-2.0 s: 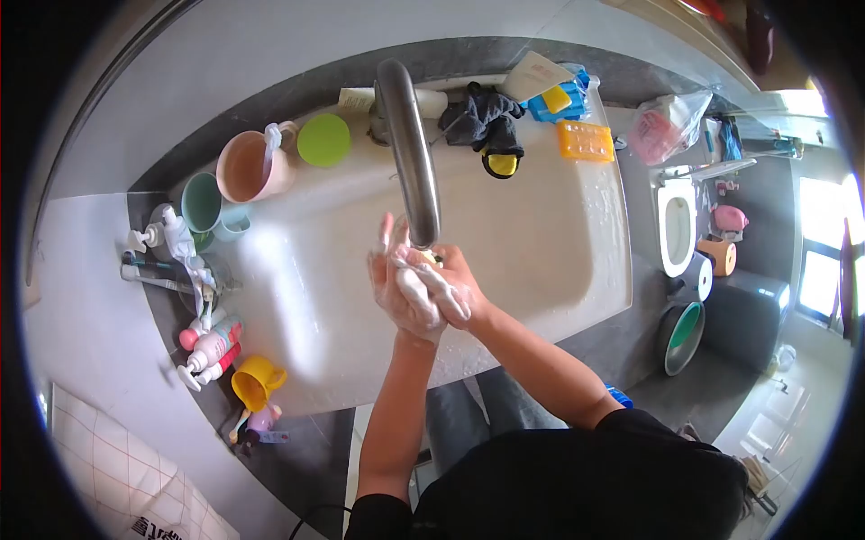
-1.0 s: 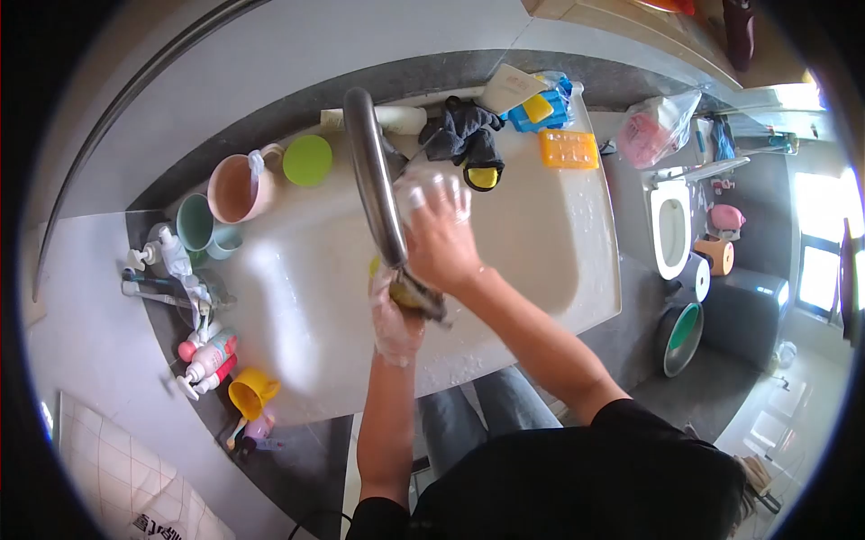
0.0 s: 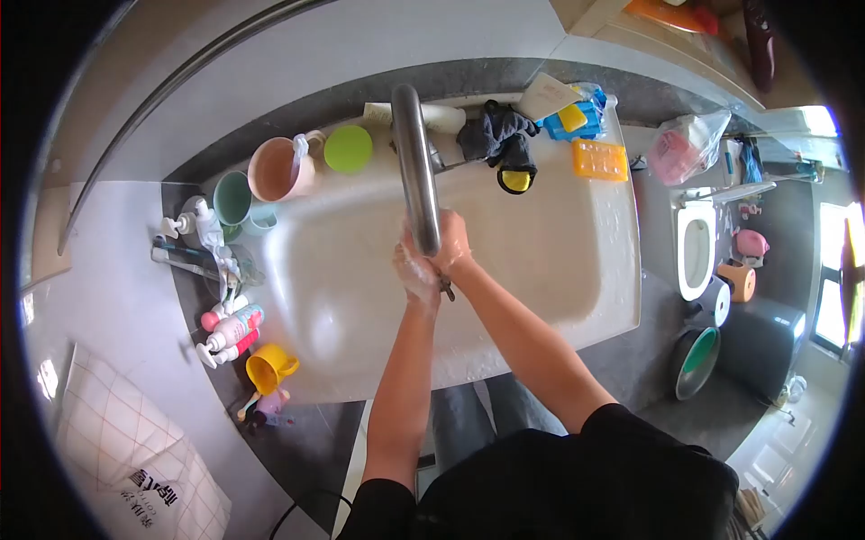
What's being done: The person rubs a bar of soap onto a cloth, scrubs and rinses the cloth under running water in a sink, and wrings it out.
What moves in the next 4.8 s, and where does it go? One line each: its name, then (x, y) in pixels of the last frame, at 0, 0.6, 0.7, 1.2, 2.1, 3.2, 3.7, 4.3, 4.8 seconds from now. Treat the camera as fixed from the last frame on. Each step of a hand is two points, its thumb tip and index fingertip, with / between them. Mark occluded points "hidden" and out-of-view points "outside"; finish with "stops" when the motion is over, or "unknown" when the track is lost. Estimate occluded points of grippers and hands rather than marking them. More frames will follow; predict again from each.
yellow and dark gray cloth: (438, 267) (443, 234) (441, 239) (443, 255) (421, 275) (438, 278) (426, 269) (443, 255) (419, 273)
left hand: (400, 228)/(422, 222) (416, 216)/(429, 214) (422, 216)/(427, 215) (419, 227)/(421, 224) (392, 237)/(416, 234) (399, 230)/(416, 254) (389, 237)/(414, 234) (424, 235)/(414, 230) (403, 243)/(416, 234)
right hand: (406, 222)/(413, 228) (423, 232)/(438, 219) (426, 223)/(437, 226) (438, 225)/(440, 230) (419, 244)/(423, 232) (425, 221)/(427, 245) (427, 236)/(432, 227) (443, 225)/(421, 228) (417, 241)/(409, 250)

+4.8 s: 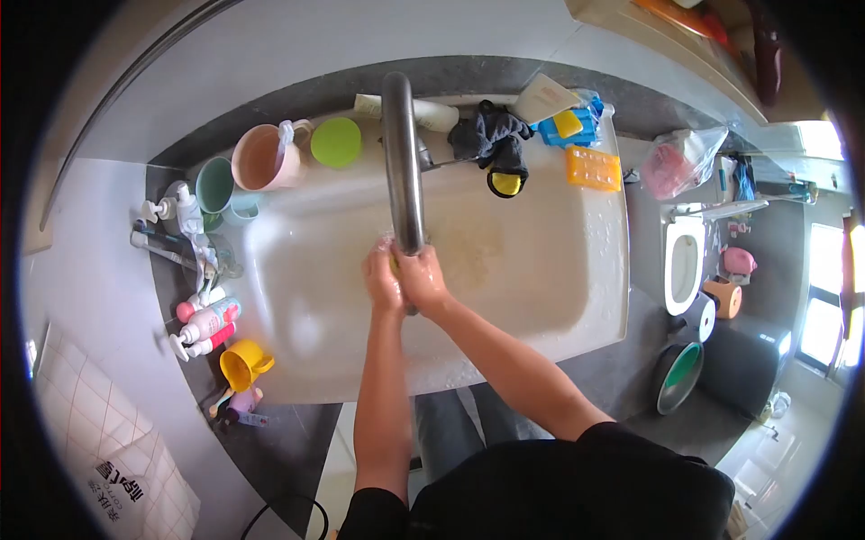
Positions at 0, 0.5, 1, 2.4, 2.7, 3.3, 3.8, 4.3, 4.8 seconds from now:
yellow and dark gray cloth: (401, 274) (386, 282) (409, 270) (408, 276) (399, 271) (413, 278) (436, 262) (403, 266) (407, 271)
left hand: (386, 242)/(401, 234) (355, 263)/(377, 253) (375, 242)/(390, 229) (387, 231)/(410, 230) (372, 240)/(390, 221) (380, 246)/(406, 247) (423, 232)/(411, 217) (385, 230)/(407, 232) (395, 279)/(400, 269)
right hand: (401, 241)/(392, 250) (427, 253)/(419, 238) (415, 237)/(416, 218) (404, 229)/(395, 238) (401, 237)/(400, 228) (428, 225)/(433, 207) (426, 221)/(409, 240) (405, 240)/(396, 241) (435, 239)/(410, 226)

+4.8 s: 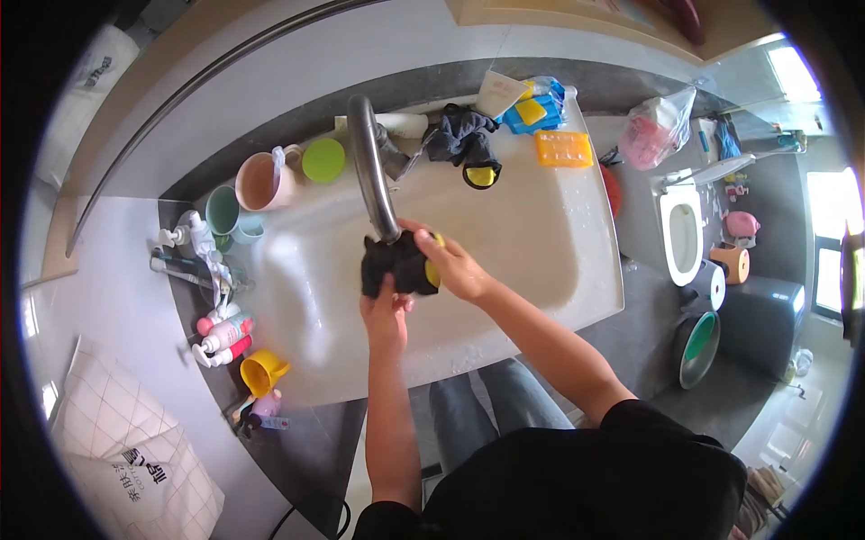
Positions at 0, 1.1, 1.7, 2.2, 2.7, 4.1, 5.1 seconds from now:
yellow and dark gray cloth: (400, 266) (452, 315) (396, 287) (401, 290) (400, 289) (398, 295) hidden
left hand: (392, 276)/(396, 267) (427, 281)/(433, 265) (406, 285)/(392, 269) (424, 233)/(401, 219) (394, 253)/(398, 251) (398, 256)/(398, 271) unknown
right hand: (419, 232)/(398, 225) (407, 410)/(375, 414) (401, 392)/(371, 394) (446, 186)/(415, 164) (434, 279)/(438, 254) (504, 229)/(502, 263) unknown

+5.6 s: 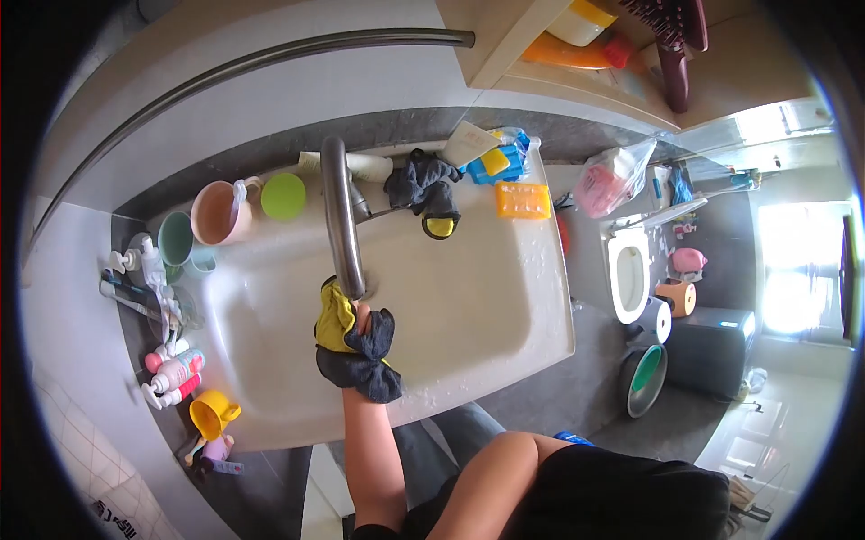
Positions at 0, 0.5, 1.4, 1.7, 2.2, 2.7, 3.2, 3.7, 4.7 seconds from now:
yellow and dark gray cloth: hidden (352, 339) (357, 325) (355, 322) (341, 314) (373, 342) (387, 342) (384, 328) (334, 331)

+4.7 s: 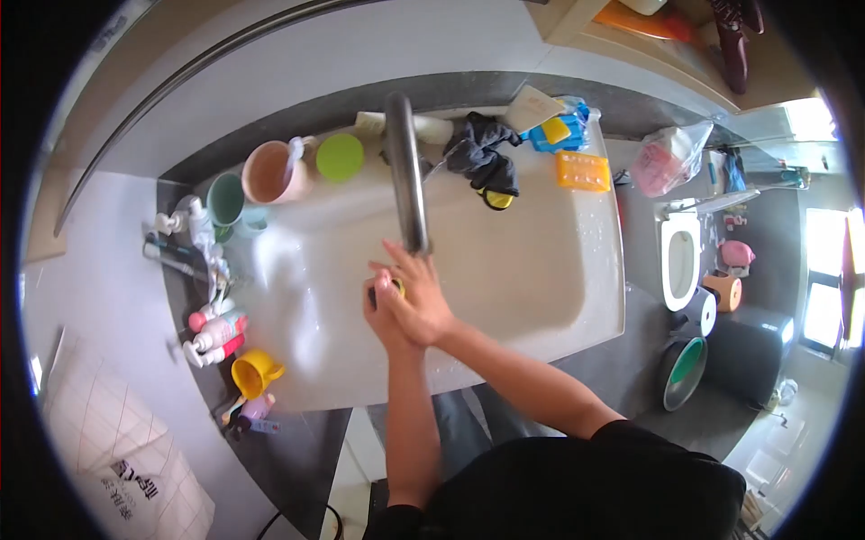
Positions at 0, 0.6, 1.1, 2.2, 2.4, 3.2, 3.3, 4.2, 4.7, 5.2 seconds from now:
yellow and dark gray cloth: (388, 292) (413, 306) (409, 303) (423, 261) (434, 280) (410, 273) (406, 276) (442, 284) (429, 273) (417, 340)
left hand: (376, 277)/(386, 269) (391, 272)/(411, 273) (381, 274)/(395, 276) (388, 243)/(417, 231) (395, 251)/(422, 239) (378, 265)/(396, 250) (376, 263)/(396, 255) (427, 237)/(435, 232) (415, 240)/(434, 243) (384, 314)/(418, 309)
right hand: (381, 284)/(381, 256) (393, 268)/(388, 286) (415, 254)/(415, 247) (473, 203)/(466, 183) (427, 265)/(430, 227) (432, 211)/(431, 203) (443, 179)/(439, 174) (438, 229)/(417, 246) (440, 242)/(422, 243) (509, 198)/(512, 170)

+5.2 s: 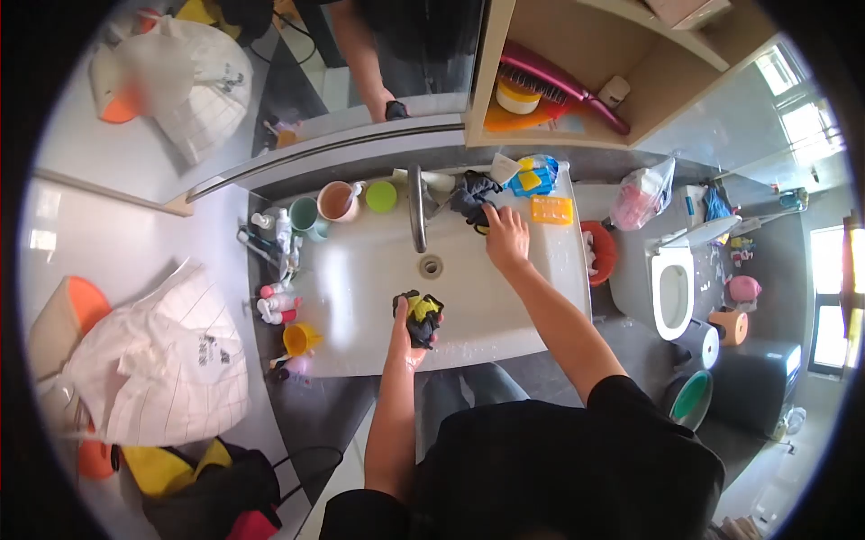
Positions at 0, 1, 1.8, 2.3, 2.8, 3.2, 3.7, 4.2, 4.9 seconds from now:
yellow and dark gray cloth: (420, 317) (447, 352) (450, 370) (371, 373) (430, 358) (539, 389) (505, 405) (497, 408) (450, 376)
yellow and dark gray cloth: (474, 197) (552, 390) (570, 394) (600, 341) (591, 412) (556, 384) (580, 369) (483, 427) (559, 384)
left hand: (400, 295)/(423, 298) (393, 321)/(442, 311) (348, 367)/(348, 349) (363, 347)/(356, 331) (379, 338)/(376, 332) (505, 404)/(494, 365) (490, 392)/(475, 375) (472, 374)/(470, 371) (417, 361)/(407, 353)
right hand: (489, 228)/(490, 209) (481, 344)/(468, 308) (574, 300)/(568, 285) (611, 296)/(602, 285) (595, 356)/(568, 320) (616, 301)/(585, 272) (627, 279)/(654, 226) (494, 386)/(490, 370) (535, 346)/(537, 328)

